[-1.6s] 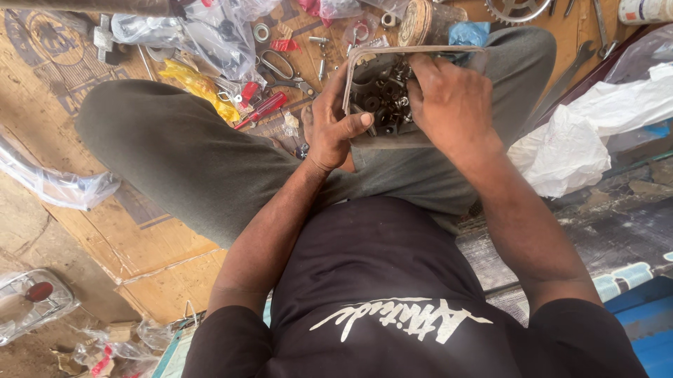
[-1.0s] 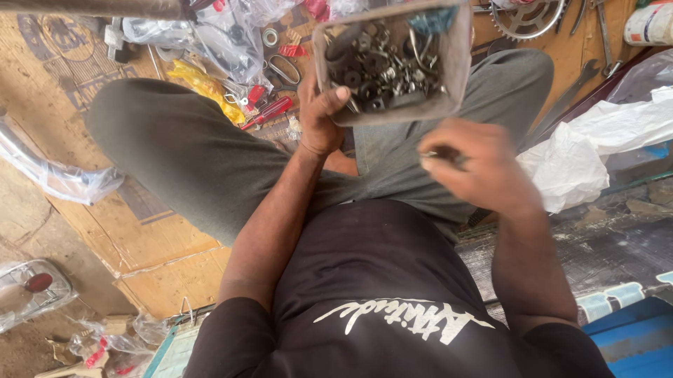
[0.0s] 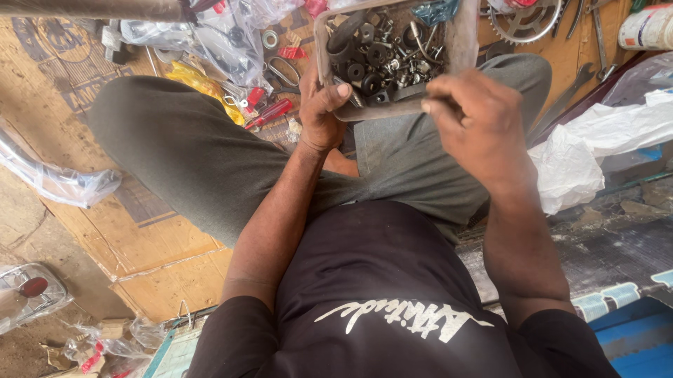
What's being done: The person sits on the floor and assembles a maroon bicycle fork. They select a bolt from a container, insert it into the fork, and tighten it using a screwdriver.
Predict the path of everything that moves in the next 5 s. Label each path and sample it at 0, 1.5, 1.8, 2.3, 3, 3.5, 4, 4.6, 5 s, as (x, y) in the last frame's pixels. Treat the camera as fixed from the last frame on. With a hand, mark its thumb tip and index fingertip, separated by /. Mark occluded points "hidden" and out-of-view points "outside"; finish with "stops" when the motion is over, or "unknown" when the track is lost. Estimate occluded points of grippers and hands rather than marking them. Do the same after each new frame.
clear plastic container of nuts and bolts: (395, 55) (410, 69) (413, 69) (417, 68) (420, 66) (421, 71) (426, 74) (424, 74) (429, 76)
long steel bolt: (352, 97) (360, 100) (362, 101) (366, 100) hidden hidden hidden hidden hidden
left hand: (343, 90)/(344, 34) (359, 98)/(365, 38) (358, 100)/(365, 40) (361, 104)/(363, 31) (359, 90)/(368, 36) (357, 97)/(368, 34) (358, 105)/(369, 36) (358, 103)/(366, 33) (362, 110)/(367, 35)
right hand: (421, 100)/(428, 96) (447, 66)/(452, 54) (383, 92)/(381, 76) (408, 82)/(416, 73) (366, 111)/(386, 98) (474, 72)/(486, 69) (394, 99)/(388, 93) (435, 85)/(426, 92) (407, 85)/(414, 79)

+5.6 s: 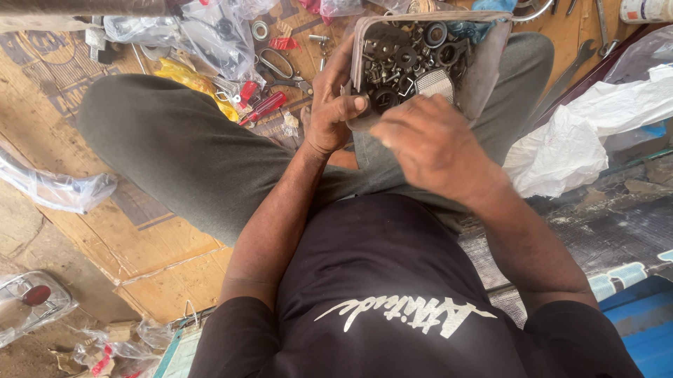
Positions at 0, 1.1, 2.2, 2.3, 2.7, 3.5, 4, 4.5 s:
clear plastic container of nuts and bolts: (426, 69) (428, 75) (426, 75) (427, 74) (428, 76) (427, 84) (422, 86) (419, 81)
left hand: (358, 107)/(361, 30) (359, 112)/(364, 32) (361, 107)/(362, 33) (358, 107)/(363, 32) (365, 108)/(365, 33) (362, 113)/(371, 43) stops
right hand: (388, 137)/(380, 130) (402, 125)/(392, 123) (416, 68)/(420, 64) (407, 73)/(411, 68) (429, 71)/(417, 77) (396, 88)/(401, 86) (446, 72)/(433, 61) (517, 55)/(495, 74)

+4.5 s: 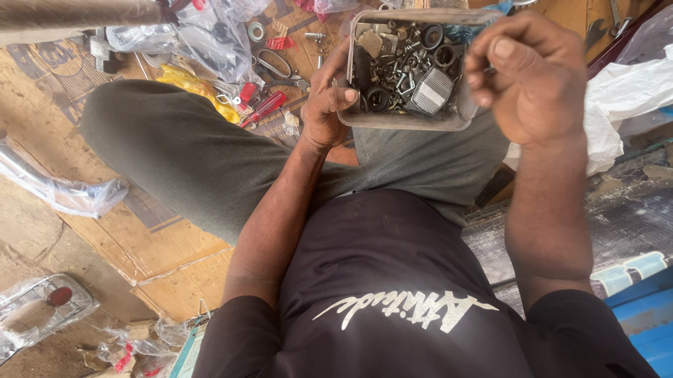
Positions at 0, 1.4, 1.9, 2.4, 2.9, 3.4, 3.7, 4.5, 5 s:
long steel bolt: hidden hidden (486, 44) (325, 85) (327, 87) (334, 90) (337, 89) hidden hidden
left hand: (348, 99)/(362, 34) (557, 129)/(559, 108) (471, 42)/(467, 51) (319, 87)/(321, 90) (323, 87)/(325, 91) (332, 88)/(334, 95) (334, 84)/(337, 95) (279, 83)/(304, 48) (259, 88)/(286, 49)
right hand: (508, 34)/(488, 55) (517, 151)/(518, 151) (493, 56)/(497, 32) (327, 88)/(316, 58) (335, 89)/(332, 79) (342, 89)/(338, 85) (345, 88)/(340, 79) (329, 114)/(330, 103) (332, 120)/(329, 113)

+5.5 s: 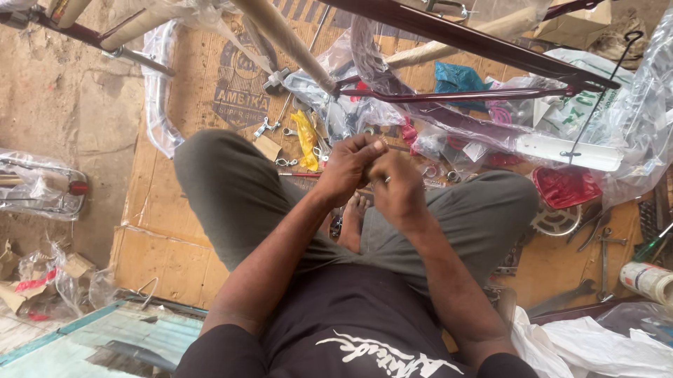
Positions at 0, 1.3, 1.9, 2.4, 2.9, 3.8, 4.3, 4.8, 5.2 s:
maroon mudguard with white tip in plastic wrap: (431, 116) (367, 73) (356, 69) (355, 65) (353, 48) (338, 35) (337, 37) (334, 31) (324, 22)
left hand: (378, 143)/(385, 149) outside outside outside outside outside outside outside outside
right hand: (376, 166)/(382, 169) outside outside outside outside outside outside outside outside

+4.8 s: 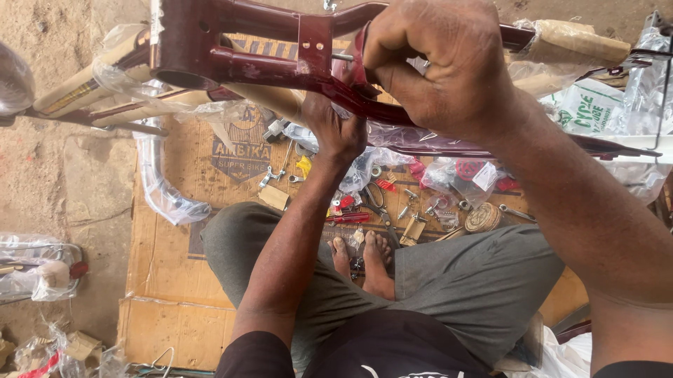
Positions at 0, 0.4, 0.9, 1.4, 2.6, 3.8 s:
maroon mudguard with white tip in plastic wrap: (394, 134) (393, 138) (369, 145) (375, 142) (370, 136) (366, 121)
left hand: (364, 98)/(359, 68) (350, 106)/(332, 91) (338, 180)/(342, 165) (290, 102)/(289, 93) (293, 74)/(296, 63) (310, 79)/(311, 67)
right hand: (364, 54)/(382, 65) (354, 52)/(346, 6) (348, 70)/(340, 41) (344, 69)/(353, 28) (344, 55)/(353, 37) (353, 62)/(358, 7)

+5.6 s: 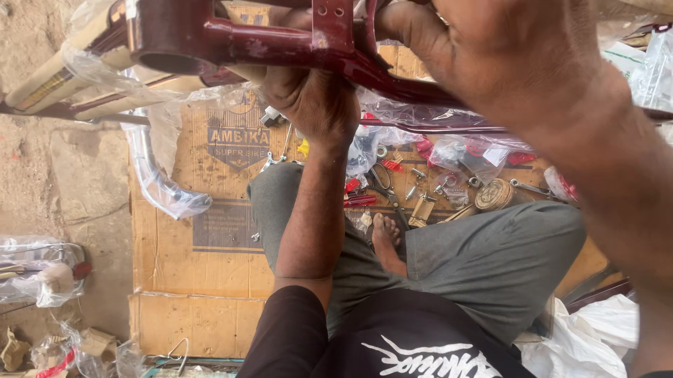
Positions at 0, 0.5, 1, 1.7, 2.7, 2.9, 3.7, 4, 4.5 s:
long steel bolt: hidden hidden (355, 22) (364, 25) (367, 35) hidden hidden hidden hidden
left hand: (323, 54)/(323, 47) (320, 54)/(324, 40) (316, 56)/(318, 45) (323, 58)/(324, 46) (315, 68)/(313, 54) (314, 54)/(320, 44) (317, 47)/(326, 44) (307, 39)/(302, 28) (309, 41)/(300, 27)
right hand: (389, 25)/(410, 21) (379, 19)/(373, 53) (377, 26)/(368, 36) (393, 27)/(388, 49) (393, 27)/(393, 59) (405, 38)/(408, 61) (418, 48)/(421, 55) (417, 47)/(419, 53) (417, 38)/(417, 42)

